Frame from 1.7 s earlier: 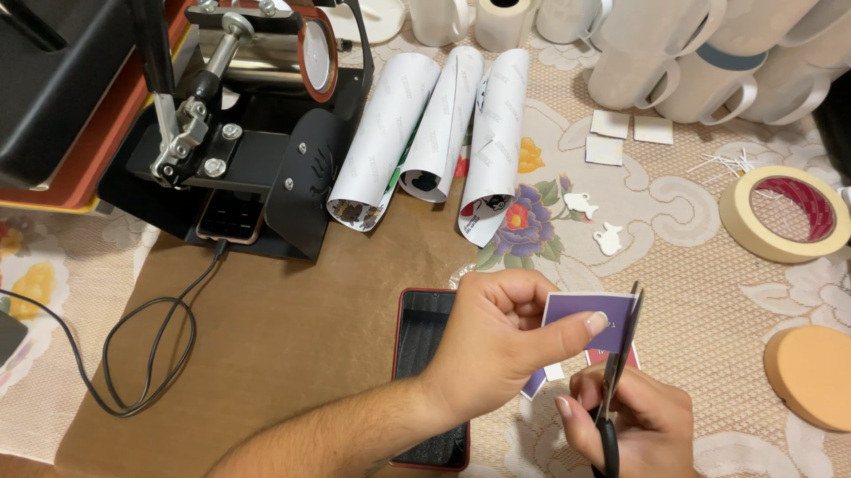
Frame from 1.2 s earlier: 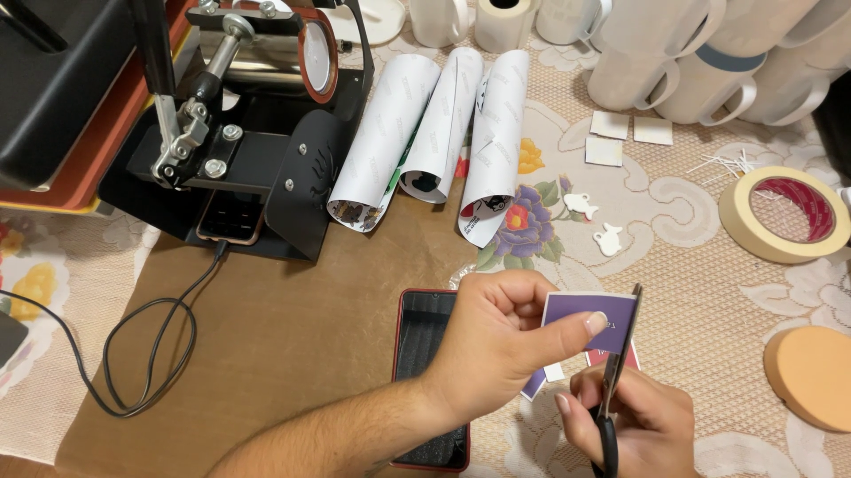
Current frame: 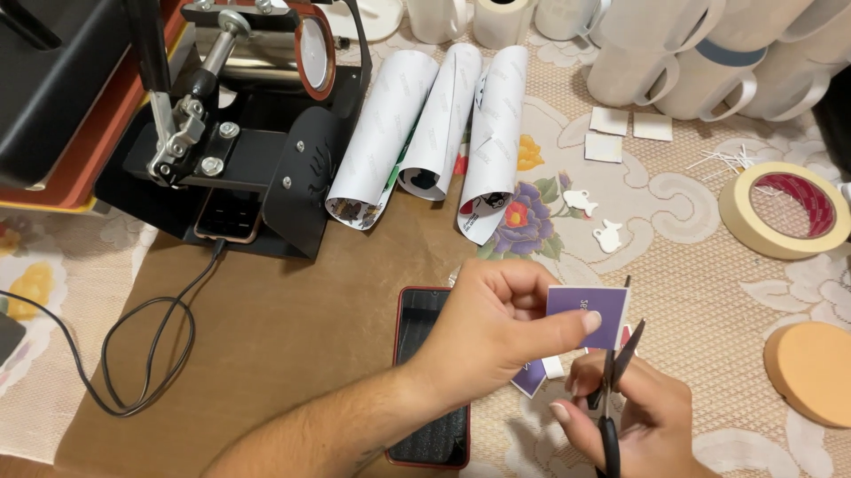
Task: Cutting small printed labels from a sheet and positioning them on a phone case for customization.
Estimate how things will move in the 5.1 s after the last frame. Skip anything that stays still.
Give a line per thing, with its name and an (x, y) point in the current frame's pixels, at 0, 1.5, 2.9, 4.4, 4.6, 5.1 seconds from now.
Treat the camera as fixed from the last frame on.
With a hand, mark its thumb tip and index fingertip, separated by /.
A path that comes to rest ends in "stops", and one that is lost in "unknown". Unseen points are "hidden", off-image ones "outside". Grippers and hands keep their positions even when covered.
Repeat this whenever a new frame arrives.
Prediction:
black-handled scissors: (609, 385) (610, 385) (610, 379) (694, 360) (631, 377) (609, 387)
purple label with small text: (586, 317) (589, 321) (588, 321) (597, 339) (578, 311) (577, 312)
left hand: (595, 321)/(561, 330) (598, 324)/(561, 335) (598, 325)/(565, 334) (612, 353)/(611, 342) (596, 316)/(575, 319) (596, 318)/(573, 319)
right hand: (556, 399)/(578, 391) (559, 402)/(581, 404) (559, 397)/(587, 410) (617, 364)/(657, 381) (572, 406)/(598, 395) (557, 407)/(587, 417)

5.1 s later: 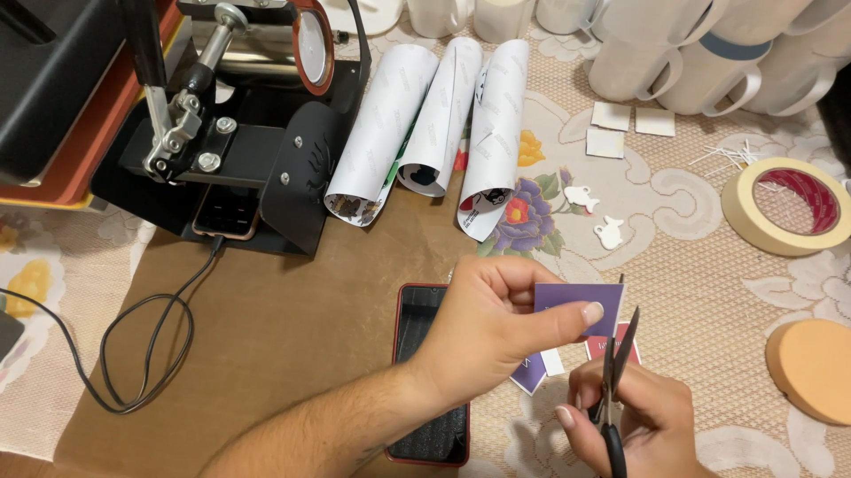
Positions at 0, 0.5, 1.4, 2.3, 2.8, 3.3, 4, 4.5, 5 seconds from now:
black-handled scissors: (609, 385) (611, 385) (611, 384) (612, 379) (612, 379) (627, 377) (717, 328) (735, 290) (609, 333)
purple label with small text: (577, 309) (583, 317) (584, 319) (583, 318) (582, 317) (583, 317) (573, 320) (737, 260) (737, 260)
left hand: (596, 316)/(573, 317) (600, 323)/(588, 322) (601, 322)/(583, 329) (601, 322)/(577, 331) (600, 320)/(579, 329) (600, 322)/(585, 326) (596, 329)/(604, 313) (592, 318)/(595, 315) (538, 408)/(547, 402)
right hand: (557, 405)/(587, 415) (559, 402)/(588, 415) (558, 402)/(588, 412) (562, 401)/(592, 414) (561, 400)/(590, 413) (569, 398)/(595, 413) (657, 335)/(680, 336) (675, 293)/(692, 297) (580, 364)/(616, 362)

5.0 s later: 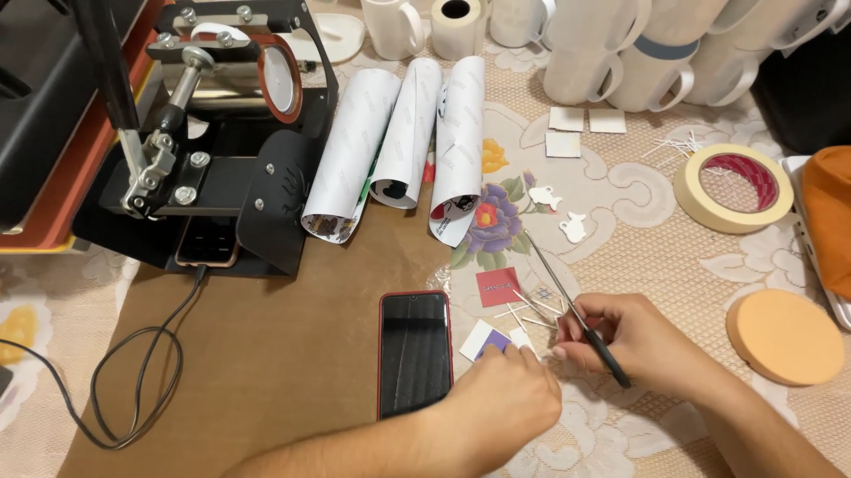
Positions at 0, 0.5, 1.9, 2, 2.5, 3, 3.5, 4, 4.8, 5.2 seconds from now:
black-handled scissors: (578, 319) (589, 316) (593, 312) (592, 312) (613, 305) (624, 305) (629, 296) (577, 371) (584, 369) (584, 367)
red label with white border: (581, 328) (581, 328) (579, 335) (580, 336) (591, 345) (567, 334) (551, 299) (539, 288) (550, 303) (550, 302)
borderless red label: (499, 287) (499, 287) (496, 271) (494, 268) (489, 262) stops
left hand: (520, 398)/(529, 391) (525, 374)/(539, 378) (473, 277)/(485, 262) (475, 273)/(487, 245) (516, 308)/(523, 297) (581, 361)/(572, 324) (560, 308)/(563, 305) (554, 297)/(557, 290) (561, 312)/(562, 303) (560, 311)/(560, 307)
right hand: (555, 351)/(587, 346) (564, 361)/(591, 344) (579, 347)/(606, 334) (588, 348)/(607, 337) (600, 335)/(613, 332) (592, 337)/(608, 332) (575, 321)/(601, 318) (531, 395)/(560, 394) (540, 392)/(564, 399) (540, 391)/(565, 398)

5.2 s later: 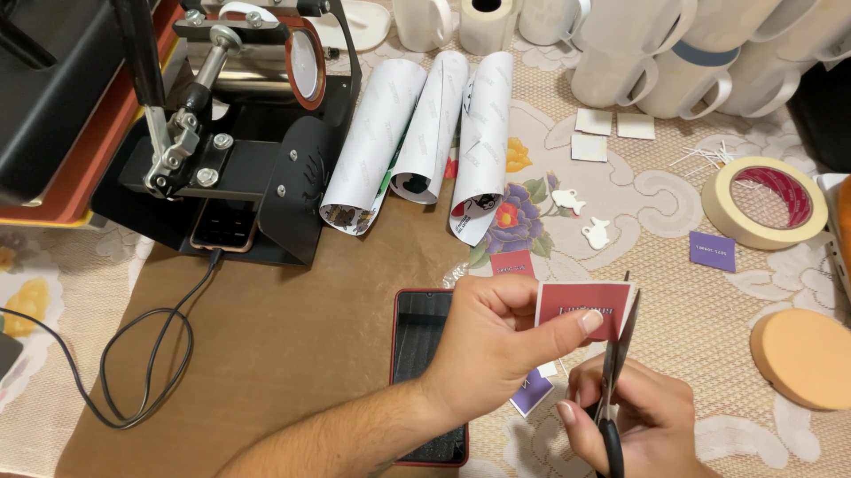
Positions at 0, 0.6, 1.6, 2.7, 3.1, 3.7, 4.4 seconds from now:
black-handled scissors: (609, 380) (609, 379) (609, 375) (669, 375) (689, 349) (699, 356) (611, 390)
red label with white border: (585, 312) (584, 312) (582, 312) (590, 326) (589, 332) (604, 333) (586, 319)
left hand: (594, 322)/(593, 318) (594, 321)/(585, 326) (593, 320)/(587, 322) (603, 338)/(545, 355) (594, 345)/(592, 343) (609, 345)/(604, 344) (593, 331)/(574, 335)
right hand: (562, 400)/(588, 409) (562, 400)/(587, 409) (564, 398)/(588, 409) (605, 382)/(623, 388) (614, 359)/(648, 371) (625, 362)/(660, 375) (557, 410)/(585, 411)

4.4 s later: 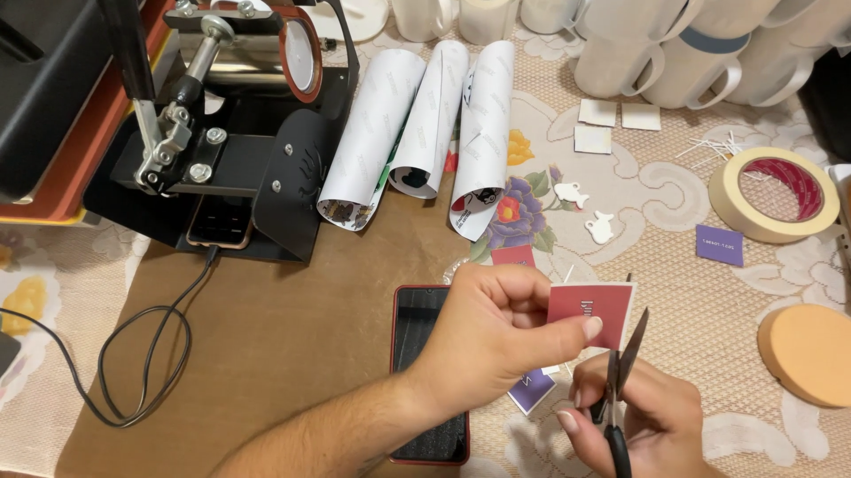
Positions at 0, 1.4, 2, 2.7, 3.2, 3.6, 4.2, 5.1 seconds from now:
black-handled scissors: (614, 388) (615, 388) (616, 385) (615, 380) (612, 378) (612, 378) (672, 382) (644, 368)
red label with white border: (589, 316) (590, 318) (590, 316) (589, 317) (586, 315) (586, 315) (596, 333) (588, 330)
left hand: (596, 328)/(576, 333) (600, 332)/(571, 340) (598, 330)/(576, 334) (595, 330)/(571, 334) (596, 328)/(566, 338) (596, 328)/(571, 335) (594, 348)/(567, 353) (601, 333)/(602, 318)
right hand: (559, 408)/(587, 409) (563, 407)/(589, 410) (563, 402)/(590, 412) (563, 399)/(590, 414) (563, 396)/(590, 411) (565, 396)/(591, 409) (608, 387)/(623, 393) (582, 395)/(611, 376)

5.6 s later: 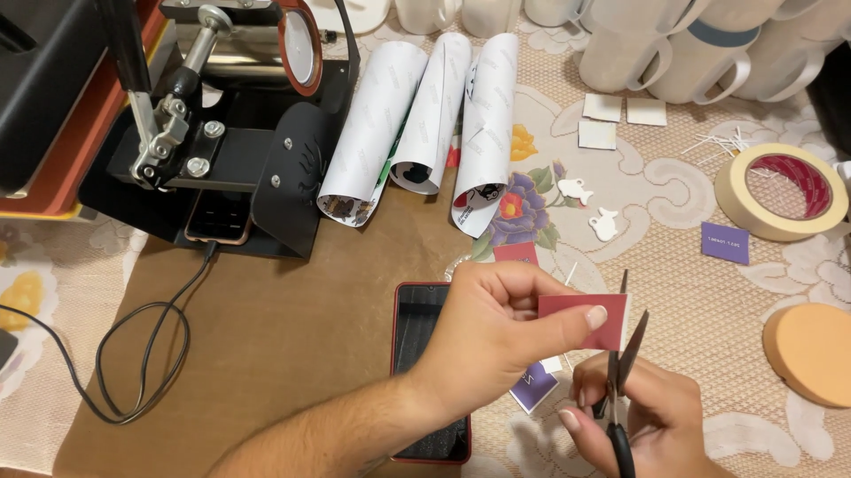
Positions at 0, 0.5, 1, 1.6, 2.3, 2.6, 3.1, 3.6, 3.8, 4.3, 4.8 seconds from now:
black-handled scissors: (614, 386) (618, 389) (617, 388) (617, 388) (617, 385) (617, 383) (616, 381) (646, 339) (613, 335) (626, 322) (618, 326)
red label with white border: (582, 321) (585, 325) (585, 325) (585, 327) (584, 327) (583, 327) (583, 327) (525, 269) (519, 265) (506, 266) (506, 266)
left hand: (600, 318)/(587, 317) (603, 322)/(590, 321) (603, 320)/(591, 325) (604, 322)/(590, 322) (602, 323)/(586, 322) (602, 323)/(586, 322) (604, 322)/(588, 321) (529, 271)/(526, 281) (516, 270)/(507, 265) (491, 387)/(516, 344) (489, 355)/(511, 349)
right hand: (560, 409)/(591, 408) (565, 407)/(593, 410) (564, 405)/(591, 406) (567, 406)/(598, 415) (569, 399)/(595, 411) (569, 398)/(598, 413) (569, 397)/(595, 412) (596, 353)/(618, 366) (570, 359)/(592, 366) (584, 344)/(604, 352) (576, 343)/(595, 354)

